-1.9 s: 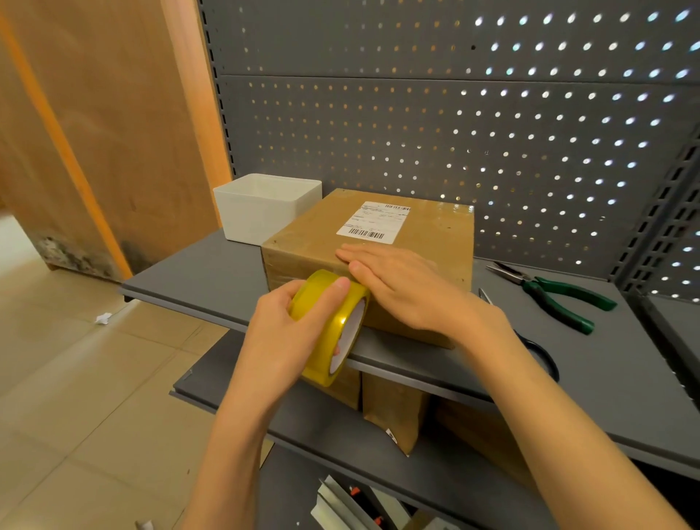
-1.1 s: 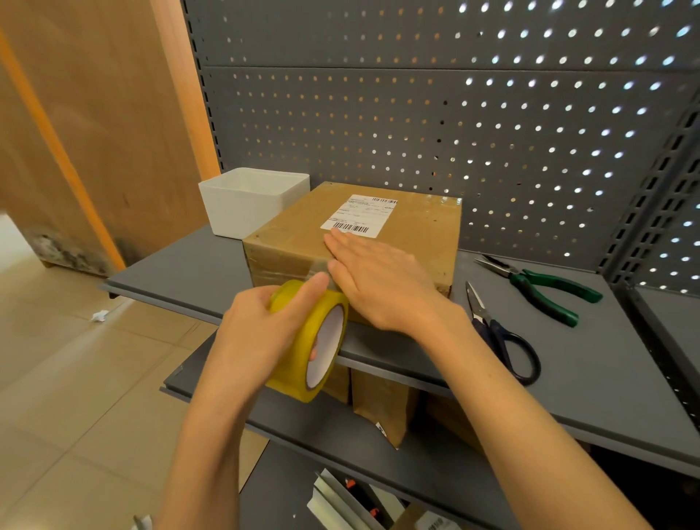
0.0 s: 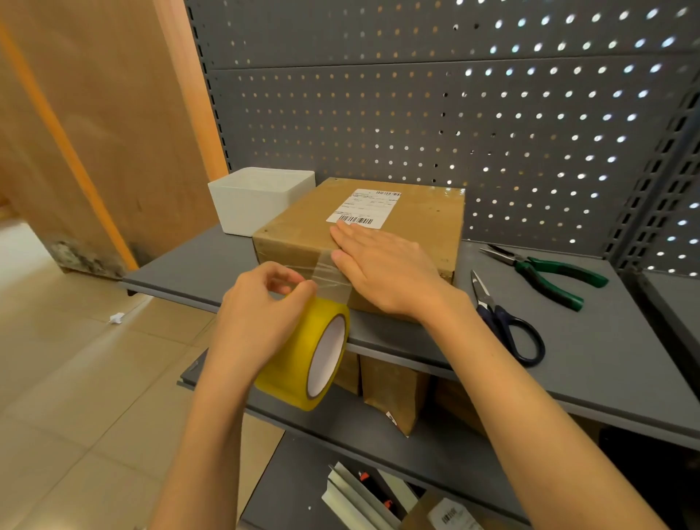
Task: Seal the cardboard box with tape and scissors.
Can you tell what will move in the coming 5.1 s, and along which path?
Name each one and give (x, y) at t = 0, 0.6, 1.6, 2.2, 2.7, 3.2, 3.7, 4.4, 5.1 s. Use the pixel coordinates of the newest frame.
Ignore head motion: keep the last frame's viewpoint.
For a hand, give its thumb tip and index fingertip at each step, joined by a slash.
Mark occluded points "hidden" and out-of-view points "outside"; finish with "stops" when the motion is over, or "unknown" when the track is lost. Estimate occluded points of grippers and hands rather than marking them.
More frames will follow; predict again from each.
dark-handled scissors: (502, 321) (502, 321) (502, 321) (502, 321) (495, 309) (411, 264) (418, 311) (409, 318) (373, 300)
left hand: (312, 274)/(308, 279) (326, 278)/(319, 283) (332, 275)/(325, 282) (325, 272)/(327, 276) stops
right hand: (334, 249)/(331, 219) (334, 246)/(332, 222) (337, 233)/(332, 219) (488, 276)/(497, 268) (505, 306)/(532, 311) (388, 298)/(442, 269) (398, 341)/(453, 311) (397, 346)/(450, 327) (358, 315)/(408, 309)

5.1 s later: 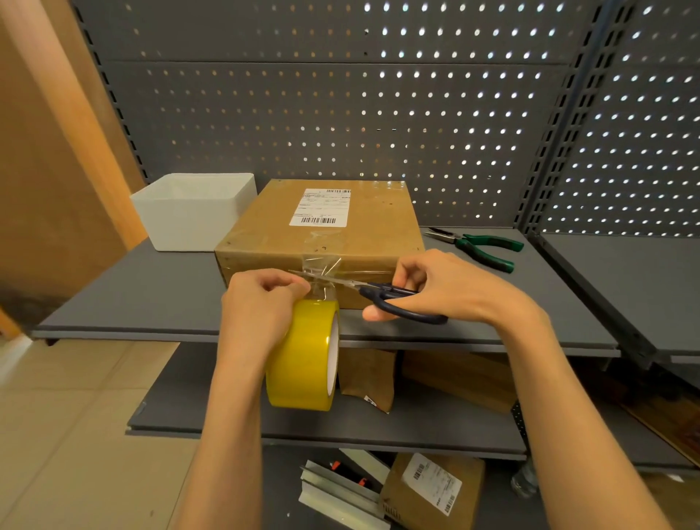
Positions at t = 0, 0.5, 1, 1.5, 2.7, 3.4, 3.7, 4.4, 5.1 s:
yellow tape roll: (303, 355) (298, 358) (298, 358) (284, 372) (273, 351) (179, 303) (138, 295) (161, 295) (161, 295)
dark-handled scissors: (381, 295) (383, 298) (381, 305) (372, 322) (458, 294) stops
left hand: (304, 275)/(311, 279) (299, 275)/(275, 295) (298, 279)/(279, 304) (285, 300)/(267, 329) (272, 284)/(273, 319) (199, 280)/(189, 291) (172, 288)/(155, 284) (281, 240)/(289, 202) (317, 251)/(328, 228)
right hand: (362, 311)/(397, 297) (371, 318)/(396, 305) (368, 325)/(396, 312) (359, 339)/(387, 323) (461, 297)/(474, 290) (390, 220)/(386, 223) (346, 229)/(343, 227) (344, 233)/(336, 229) (327, 248)/(330, 233)

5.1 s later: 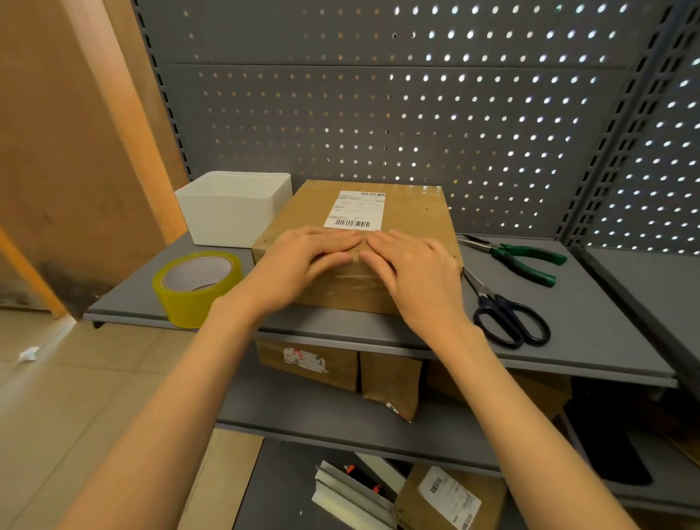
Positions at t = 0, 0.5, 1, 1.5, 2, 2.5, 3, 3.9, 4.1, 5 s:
yellow tape roll: (199, 287) (199, 287) (199, 287) (199, 287) (199, 287) (199, 287) (199, 287) (174, 265) (174, 249) (466, 302)
left hand: (352, 254)/(364, 230) (343, 263)/(355, 226) (351, 272)/(348, 239) (355, 275)/(343, 242) (352, 269)/(350, 234) (350, 274)/(346, 237) (334, 293)/(331, 237) (191, 280)/(189, 266) (187, 258)/(188, 256) (486, 302)/(489, 289)
right hand: (363, 251)/(365, 236) (364, 271)/(363, 238) (367, 271)/(357, 235) (363, 273)/(353, 244) (363, 271)/(361, 234) (367, 275)/(366, 238) (354, 294)/(356, 240) (278, 302)/(267, 279) (244, 248)/(233, 230) (468, 265)/(455, 251)

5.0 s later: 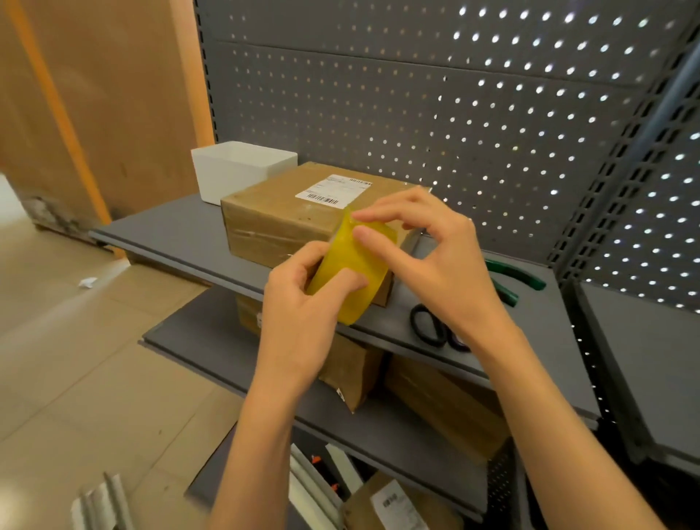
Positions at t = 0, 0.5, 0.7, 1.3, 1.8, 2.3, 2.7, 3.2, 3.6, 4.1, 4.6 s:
yellow tape roll: (351, 268) (370, 333) (369, 331) (378, 319) (381, 302) (362, 309) (357, 297) (372, 293) (367, 298) (362, 305) (353, 329)
left hand: (366, 270)/(372, 258) (402, 308)/(391, 306) (407, 310)/(388, 306) (422, 308)/(396, 293) (423, 245)/(408, 272) (404, 242)/(372, 289) (412, 227)/(374, 268) (406, 234)/(388, 252) (401, 239)/(375, 270) (378, 253)/(376, 275) (372, 267)/(355, 301)
right hand: (358, 231)/(352, 218) (383, 275)/(376, 271) (379, 274)/(372, 263) (387, 262)/(386, 260) (403, 204)/(399, 205) (383, 203)/(385, 203) (378, 207)/(377, 208) (375, 218)/(372, 204) (373, 212)/(362, 223) (368, 239)/(353, 215) (368, 237)/(354, 214)

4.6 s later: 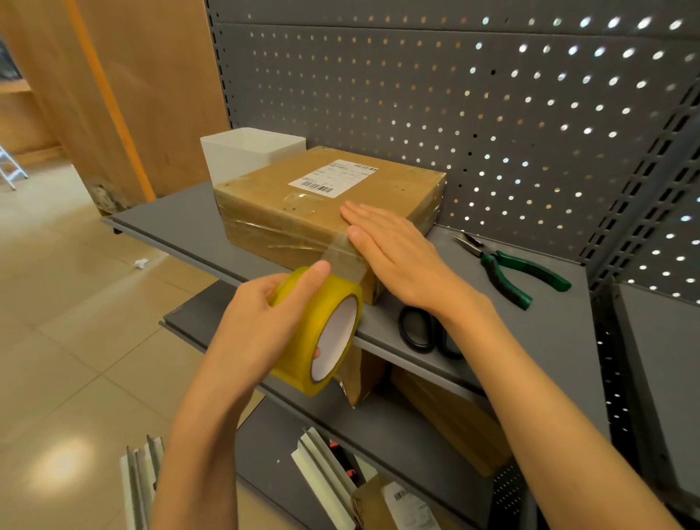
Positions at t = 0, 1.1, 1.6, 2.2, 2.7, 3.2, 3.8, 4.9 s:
dark-handled scissors: (424, 326) (435, 331) (456, 311) (490, 280) (509, 347) (474, 348) (421, 328) (415, 327)
left hand: (327, 263)/(326, 297) (337, 256)/(324, 267) (332, 253)/(328, 265) (332, 252)/(332, 264) (331, 251)/(335, 260) (333, 252)/(337, 262) (330, 250)/(335, 261) (321, 255)/(328, 267)
right hand: (351, 228)/(342, 202) (407, 292)/(433, 299) (453, 298)/(476, 315) (432, 304)/(477, 270) (467, 380)/(478, 314) (439, 372)/(448, 325) (398, 339)/(418, 328) (391, 332)/(416, 334)

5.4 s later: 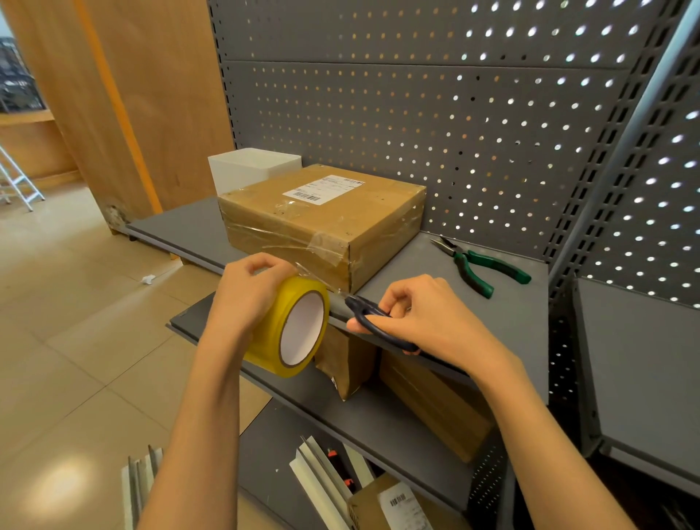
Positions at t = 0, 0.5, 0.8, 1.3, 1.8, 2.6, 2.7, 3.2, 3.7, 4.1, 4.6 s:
yellow tape roll: (288, 325) (278, 298) (282, 305) (271, 286) (259, 265) (175, 201) (175, 203) (186, 214) stops
dark-handled scissors: (364, 309) (355, 293) (385, 267) (425, 284) (417, 294) (477, 319) stops
left hand: (293, 257)/(299, 266) (277, 230)/(275, 229) (286, 237)/(282, 256) (281, 239)/(274, 251) (264, 225)/(258, 233) (186, 206)/(180, 193) (184, 208)/(181, 196) (195, 222)/(194, 212) (264, 199)/(265, 203) (325, 223)/(344, 210) (322, 225)/(344, 213)
right hand: (345, 319)/(377, 325) (339, 308)/(363, 299) (368, 280)/(385, 280) (422, 287)/(438, 285) (412, 286)/(429, 287) (282, 196)/(289, 198) (273, 197)/(284, 198) (268, 201)/(279, 204) (332, 216)/(344, 221) (355, 224)/(359, 224) (356, 227)/(353, 214)

